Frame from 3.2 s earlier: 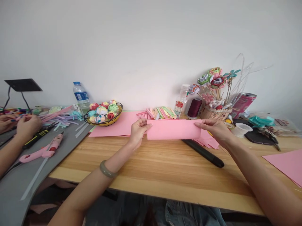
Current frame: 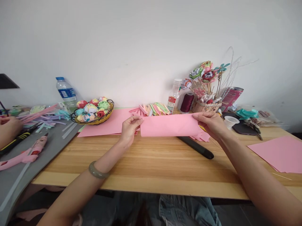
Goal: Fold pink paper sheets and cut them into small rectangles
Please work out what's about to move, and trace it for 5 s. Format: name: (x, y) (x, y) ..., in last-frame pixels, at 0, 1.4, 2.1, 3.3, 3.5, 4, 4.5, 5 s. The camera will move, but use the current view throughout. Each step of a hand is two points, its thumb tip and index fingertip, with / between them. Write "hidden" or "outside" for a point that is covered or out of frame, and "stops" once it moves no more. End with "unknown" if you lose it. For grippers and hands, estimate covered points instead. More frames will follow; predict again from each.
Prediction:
pink paper sheet: (169, 126) (159, 148) (160, 149) (160, 155) (160, 154) (161, 155) (162, 154) (161, 152)
left hand: (144, 120)/(140, 119) (136, 157)/(135, 159) (153, 149)/(152, 150) (156, 162)/(163, 146) (156, 161)/(162, 147) (154, 162)/(163, 148) stops
right hand: (193, 116)/(193, 117) (185, 159)/(183, 160) (178, 152)/(169, 150) (166, 155)/(160, 144) (166, 156)/(160, 142) (169, 158)/(160, 143) (194, 171)/(183, 166) (193, 168)/(185, 162)

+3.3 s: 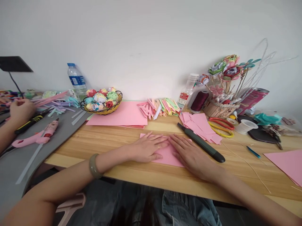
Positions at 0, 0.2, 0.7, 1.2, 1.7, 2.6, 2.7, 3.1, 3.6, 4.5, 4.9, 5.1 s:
pink paper sheet: (168, 152) (168, 152) (168, 152) (170, 151) (169, 149) (169, 148) (169, 148) (169, 148) (169, 149) (167, 147) stops
left hand: (163, 159)/(171, 143) (163, 158)/(170, 145) (161, 158)/(171, 146) (161, 157)/(170, 148) (160, 156)/(169, 146) (161, 157)/(169, 146) (161, 157)/(169, 146) (162, 158)/(169, 145) (162, 153)/(169, 145) (152, 153)/(159, 149) (153, 153)/(160, 148) (153, 151)/(160, 148)
right hand: (174, 154)/(168, 141) (174, 154)/(168, 139) (177, 157)/(168, 140) (204, 173)/(192, 166) (203, 170)/(195, 163) (203, 167)/(193, 163) (203, 167)/(193, 163) (203, 168)/(193, 164) (206, 167)/(194, 163) (206, 167)/(193, 160) (200, 160)/(192, 154) (197, 154)/(189, 147)

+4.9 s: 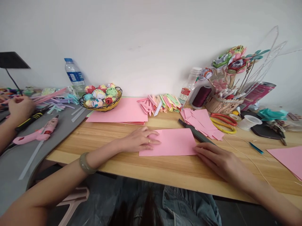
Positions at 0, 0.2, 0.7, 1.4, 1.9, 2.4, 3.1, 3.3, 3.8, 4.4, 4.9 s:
pink paper sheet: (168, 143) (169, 142) (167, 142) (167, 149) (168, 150) (168, 149) (162, 150) (162, 151) (164, 148) (159, 148) (163, 149)
left hand: (154, 149)/(160, 145) (154, 147)/(160, 144) (154, 146)/(160, 144) (159, 148)/(164, 143) (163, 149)/(171, 143) (162, 144)/(172, 144) (162, 147)/(172, 146) (161, 146)/(171, 145) (149, 146)/(157, 137) (146, 145)/(154, 136) (134, 146)/(142, 137)
right hand: (202, 156)/(193, 150) (198, 151)/(190, 143) (194, 147)/(187, 141) (195, 152)/(185, 145) (193, 149)/(187, 143) (194, 149)/(186, 144) (167, 150)/(167, 132) (167, 151)/(168, 133) (179, 152)/(183, 133) (154, 159)/(157, 136) (179, 162)/(182, 138)

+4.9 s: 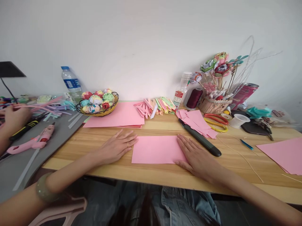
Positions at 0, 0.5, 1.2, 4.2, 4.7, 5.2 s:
pink paper sheet: (159, 149) (171, 156) (168, 144) (167, 141) stops
dark utility knife: (200, 138) (200, 138) (200, 138) (199, 164) (194, 155) (186, 142)
left hand: (131, 148)/(139, 140) (141, 145)/(140, 139) (158, 136)/(163, 130) (179, 143)/(174, 129) (175, 141)/(173, 128) unknown
right hand: (176, 161)/(177, 138) (189, 168)/(189, 147) (211, 167)/(204, 156) (212, 178)/(199, 159) (204, 166)/(192, 151) (192, 147)/(185, 136)

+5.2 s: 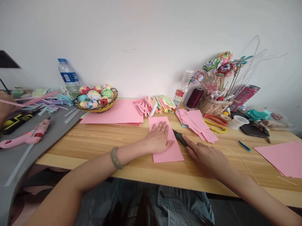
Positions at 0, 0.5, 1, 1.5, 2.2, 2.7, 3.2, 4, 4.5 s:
pink paper sheet: (165, 141) (165, 140) (165, 140) (163, 150) (169, 140) (174, 145) (186, 156) (186, 146) (178, 162)
pink paper half sheet: hidden hidden hidden hidden hidden hidden (170, 152) (132, 113) (127, 114)
dark utility knife: (185, 142) (178, 130) (177, 122) (189, 128) (200, 135) stops
right hand: (190, 147)/(184, 136) (179, 132)/(176, 124) (181, 125)/(179, 119) (185, 143)/(181, 134) (185, 156)/(186, 161) (191, 158)/(194, 164) (200, 152)/(193, 152) (213, 165)/(216, 169) (184, 165)/(188, 171)

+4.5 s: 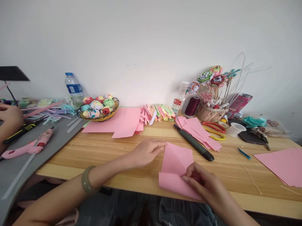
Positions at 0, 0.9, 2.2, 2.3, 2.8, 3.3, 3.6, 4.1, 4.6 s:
pink paper sheet: (177, 171) (171, 156) (175, 138) (175, 138) (172, 139) (171, 138) (171, 138) (170, 138) (169, 135)
left hand: (163, 146)/(171, 144) (166, 140)/(164, 140) (165, 131)/(162, 130) (164, 131)/(161, 129) (162, 128)/(160, 127) (161, 127)/(159, 126) (160, 127)/(159, 125) (160, 127)/(159, 125) (158, 137)/(158, 137)
right hand: (184, 174)/(188, 181) (174, 143)/(175, 145) (182, 127)/(183, 133) (182, 127)/(183, 133) (181, 128)/(182, 132) (183, 128)/(182, 129) (184, 127)/(182, 130) (184, 127)/(182, 131) (186, 145)/(182, 146)

